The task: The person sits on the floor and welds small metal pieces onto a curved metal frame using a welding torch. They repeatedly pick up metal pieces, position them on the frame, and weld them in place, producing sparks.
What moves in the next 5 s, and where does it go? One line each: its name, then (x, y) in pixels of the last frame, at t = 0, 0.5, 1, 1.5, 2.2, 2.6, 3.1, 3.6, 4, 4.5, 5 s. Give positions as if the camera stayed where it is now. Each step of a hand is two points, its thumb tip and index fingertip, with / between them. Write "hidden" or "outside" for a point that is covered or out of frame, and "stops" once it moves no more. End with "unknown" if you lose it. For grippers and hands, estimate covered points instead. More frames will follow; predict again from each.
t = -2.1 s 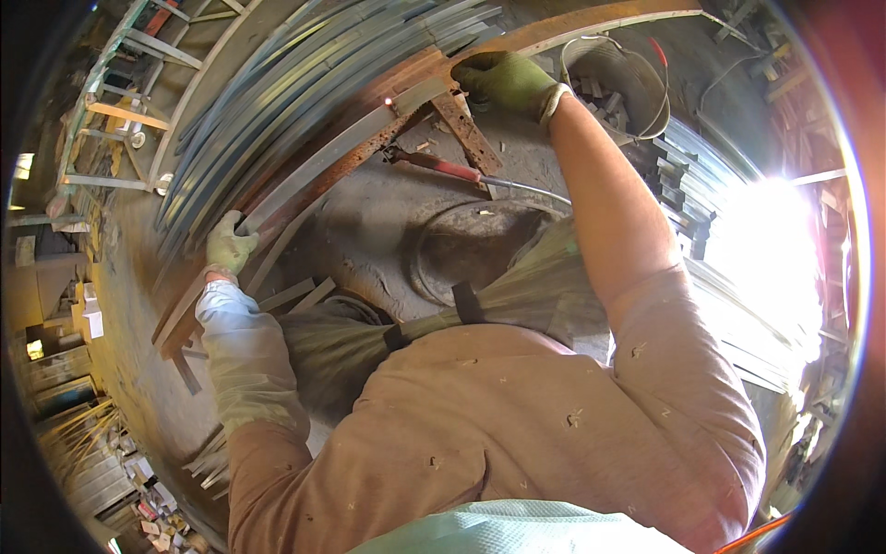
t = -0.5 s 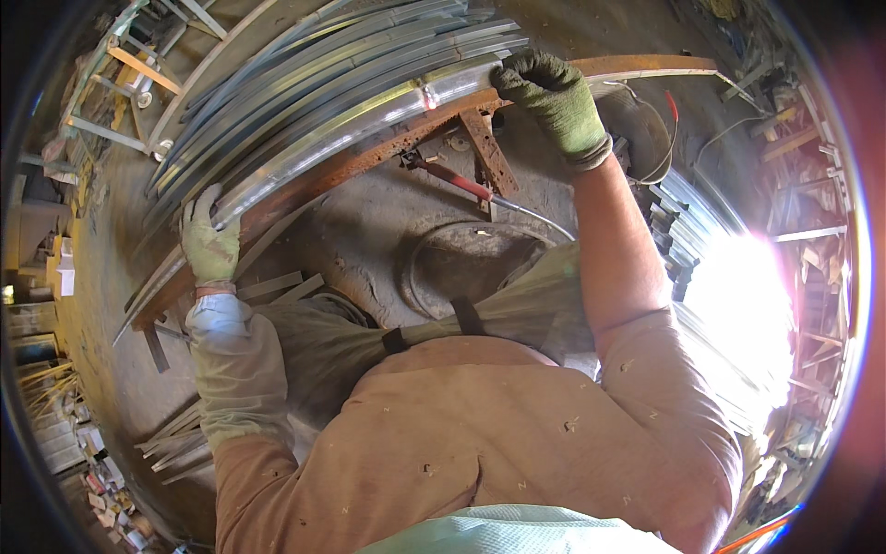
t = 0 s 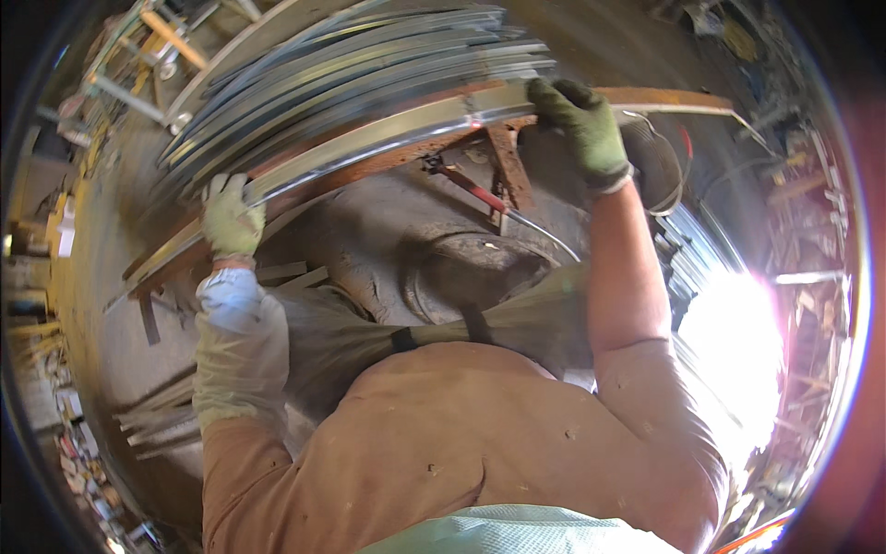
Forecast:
long metal tube with welded end piece: (321, 158) (299, 161) (326, 119) (358, 119) (344, 54) hidden hidden hidden hidden hidden hidden
left hand: (258, 187)/(249, 178) (287, 161)/(282, 156) (343, 121)/(340, 110) (374, 114)/(365, 108) (278, 61)/(261, 51) (242, 303)/(233, 301) (239, 279)/(232, 274) (268, 212)/(276, 204) (266, 207)/(269, 206) (257, 210)/(257, 210) (263, 202)/(261, 201)
right hand: (536, 93)/(531, 96) (602, 90)/(595, 93) (656, 117)/(647, 110) (705, 125)/(685, 123) (636, 110)/(621, 110) (582, 116)/(574, 113) (645, 157)/(637, 150) (590, 328)/(581, 332) (643, 328)/(655, 339) (653, 328)/(669, 336) (667, 332)/(658, 327)

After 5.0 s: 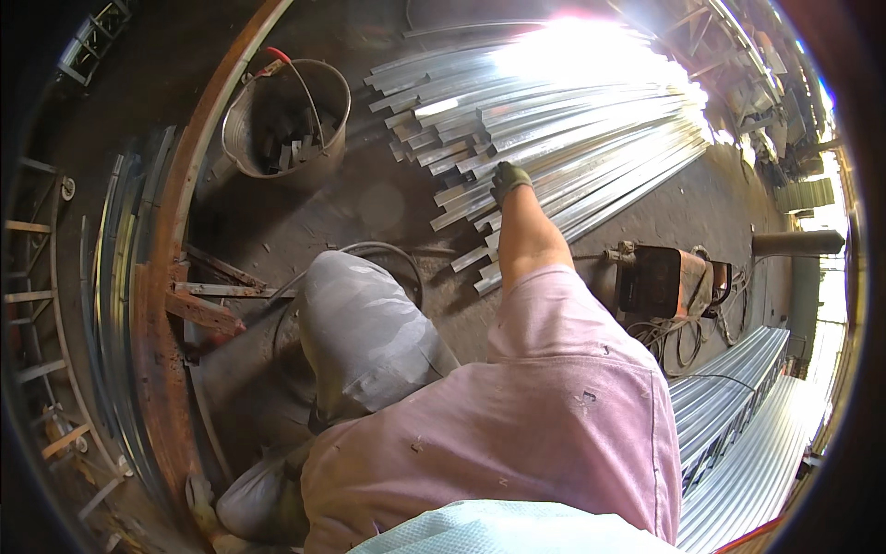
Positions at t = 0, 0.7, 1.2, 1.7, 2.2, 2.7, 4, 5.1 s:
long galvanized metal tube: hidden (612, 126) (623, 144) (540, 135) (503, 254) (264, 293) (209, 503) (183, 447)
left hand: (193, 480)/(194, 475) (198, 483)/(198, 480) (192, 465)/(192, 465) (175, 415)/(159, 380) (216, 391)/(228, 334) (105, 494)/(88, 455) (209, 547)/(210, 532) (188, 500)/(199, 492)
right hand: (502, 156)/(493, 160) (515, 142)/(515, 163) (502, 201)/(504, 189) (344, 179)/(311, 199) (239, 367)/(211, 379) (534, 161)/(520, 161) (321, 76)/(253, 97) (199, 402)/(209, 394)

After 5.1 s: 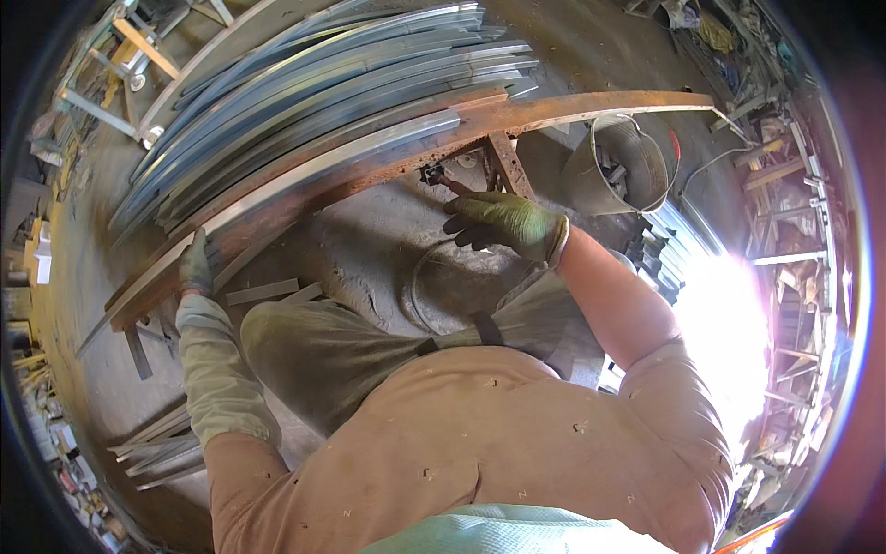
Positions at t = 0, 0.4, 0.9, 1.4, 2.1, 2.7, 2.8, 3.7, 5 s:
long galvanized metal tube: (263, 194) (277, 187) (220, 224) (218, 223) (245, 201) (271, 186) (272, 186) (246, 211) (266, 188)
left hand: (202, 224)/(213, 232) (255, 213)/(240, 185) (253, 212)/(233, 184) (258, 210)/(237, 182) (276, 202)/(257, 164) (303, 196)/(283, 152) (295, 195)/(281, 157) (265, 204)/(259, 174) (404, 158)/(399, 147)
right hand: (461, 210)/(444, 213) (459, 231)/(445, 217) (452, 242)/(441, 216) (418, 170)/(410, 130) (608, 253)/(609, 250) (606, 163)/(609, 167) (601, 178)/(606, 180) (615, 175)/(614, 169) (517, 99)/(511, 86)

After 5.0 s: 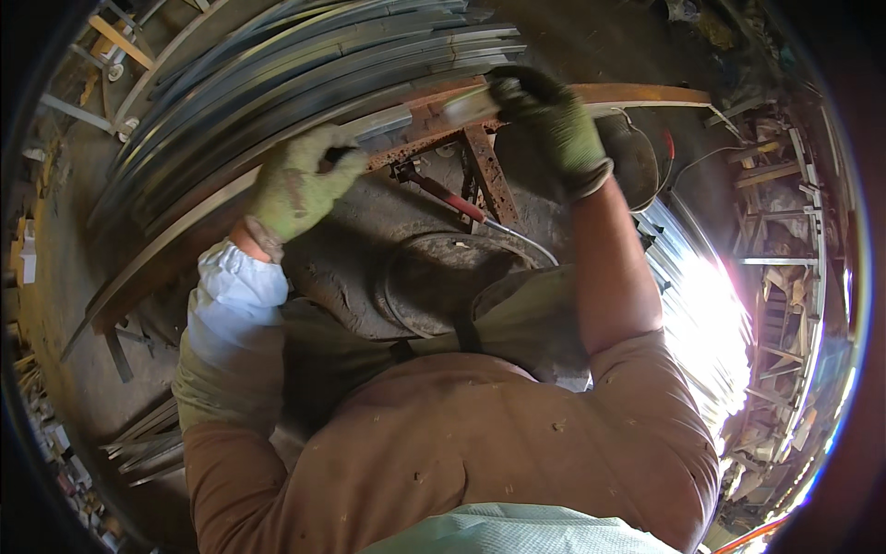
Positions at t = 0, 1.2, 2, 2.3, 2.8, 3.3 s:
long galvanized metal tube: (215, 202) (270, 171) (274, 166) (293, 142) (289, 145) (284, 150)
short metal tube piece: (471, 104) (455, 112) (433, 116) (436, 115) (436, 116) (448, 108)
left hand: (362, 160)/(357, 146) (347, 158)/(333, 114) (356, 153)/(341, 109) (409, 174)/(402, 125) (421, 186)/(412, 136) (419, 191)/(415, 142)
right hand: (492, 92)/(486, 76) (465, 108)/(481, 109) (441, 110)/(460, 110) (446, 110)/(460, 107) (443, 110)/(464, 109) (464, 104)/(470, 101)

